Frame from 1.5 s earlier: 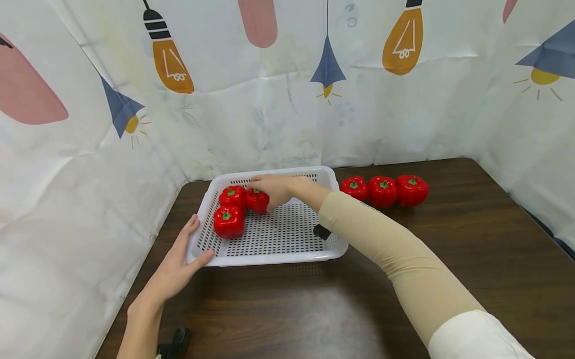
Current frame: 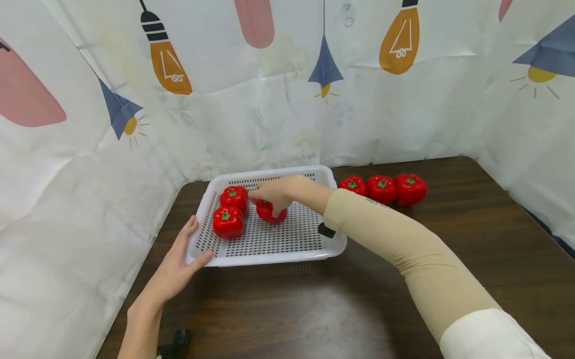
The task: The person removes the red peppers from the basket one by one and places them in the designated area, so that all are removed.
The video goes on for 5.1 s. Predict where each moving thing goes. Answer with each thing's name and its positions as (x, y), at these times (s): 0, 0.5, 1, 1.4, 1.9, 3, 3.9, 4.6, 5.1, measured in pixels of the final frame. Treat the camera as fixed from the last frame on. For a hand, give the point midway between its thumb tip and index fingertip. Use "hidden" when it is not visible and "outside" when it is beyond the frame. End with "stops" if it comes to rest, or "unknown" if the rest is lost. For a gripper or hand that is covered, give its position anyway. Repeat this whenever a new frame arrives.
red bell pepper: (270, 209) (274, 213) (284, 211) (294, 203) (307, 193) (345, 179) (368, 194) (369, 213) (367, 219)
right hand: (254, 213) (259, 217) (268, 215) (280, 208) (295, 198) (333, 184) (357, 197) (358, 218) (355, 223)

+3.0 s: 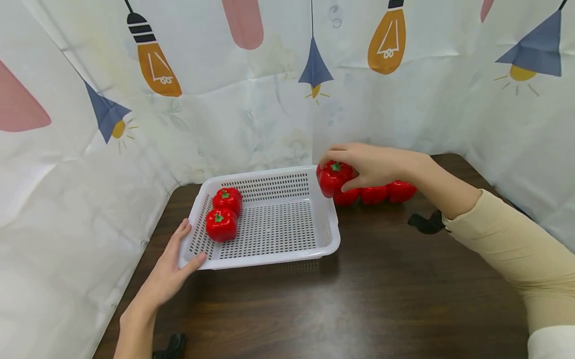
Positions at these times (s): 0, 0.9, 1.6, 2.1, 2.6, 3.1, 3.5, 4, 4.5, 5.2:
red bell pepper: (335, 178) (358, 192) (361, 211) (361, 217) (357, 212) stops
right hand: (324, 184) (349, 196) (350, 216) (347, 222) (344, 218) (343, 214) (336, 199) (311, 193) (288, 196) (255, 200)

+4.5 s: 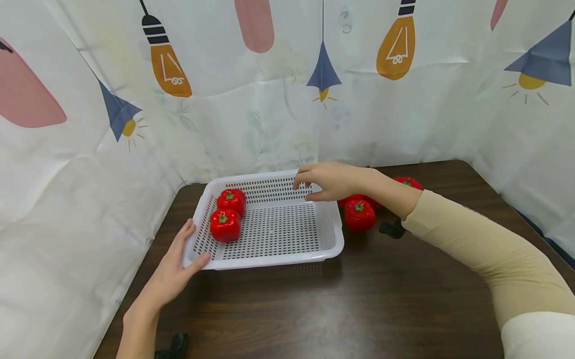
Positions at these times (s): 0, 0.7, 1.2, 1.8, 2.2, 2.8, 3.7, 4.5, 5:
red bell pepper: (226, 226) (226, 226) (226, 226) (226, 226) (225, 227) (225, 228) (231, 234) (248, 237) (259, 237)
right hand: (293, 198) (260, 201) (239, 216) (221, 224) (216, 228) (216, 232) (217, 236) (234, 242) (245, 240)

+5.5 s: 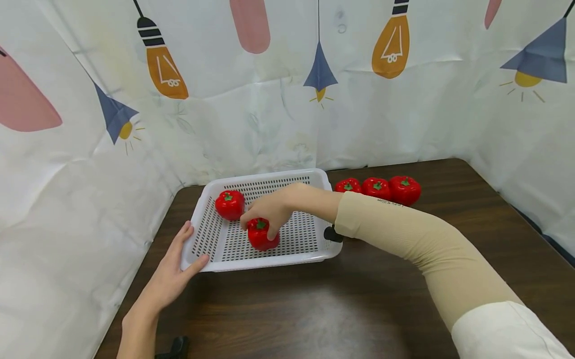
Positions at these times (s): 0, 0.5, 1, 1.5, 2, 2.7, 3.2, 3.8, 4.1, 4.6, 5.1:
red bell pepper: (262, 234) (265, 232) (273, 225) (287, 218) (304, 210) (331, 192) (350, 186) (378, 183) (394, 186) (400, 201) (399, 218)
right hand: (247, 238) (251, 236) (262, 230) (277, 225) (294, 217) (322, 196) (342, 189) (370, 184) (386, 188) (392, 205) (392, 222)

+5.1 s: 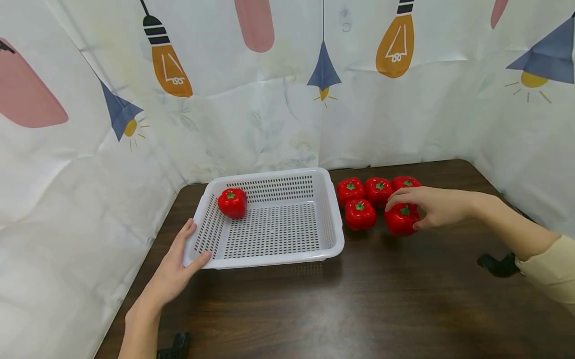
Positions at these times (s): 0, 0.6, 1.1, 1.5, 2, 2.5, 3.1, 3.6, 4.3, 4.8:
red bell pepper: (402, 218) (397, 220) (392, 216) (389, 215) stops
right hand: (395, 222) (390, 224) (385, 218) (383, 217) (380, 209) (358, 198) (326, 188) (302, 190) (269, 192) (252, 197)

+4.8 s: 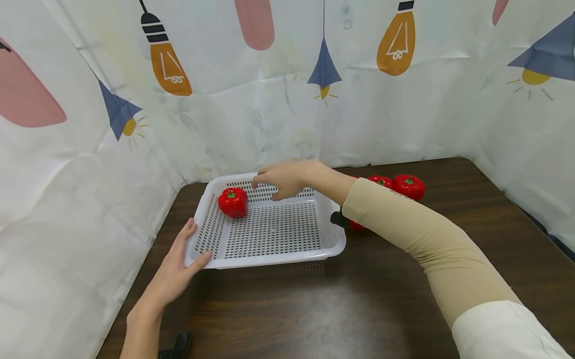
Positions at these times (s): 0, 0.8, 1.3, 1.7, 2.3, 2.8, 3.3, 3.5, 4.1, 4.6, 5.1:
red bell pepper: (233, 202) (232, 203) (231, 205) (231, 205) (236, 207) (236, 207) (244, 211) (249, 213) (259, 215) (266, 213) (277, 208)
right hand: (252, 197) (224, 202) (217, 208) (218, 210) (218, 210) (218, 211) (226, 215) (232, 217) (243, 219) (252, 219) (263, 215)

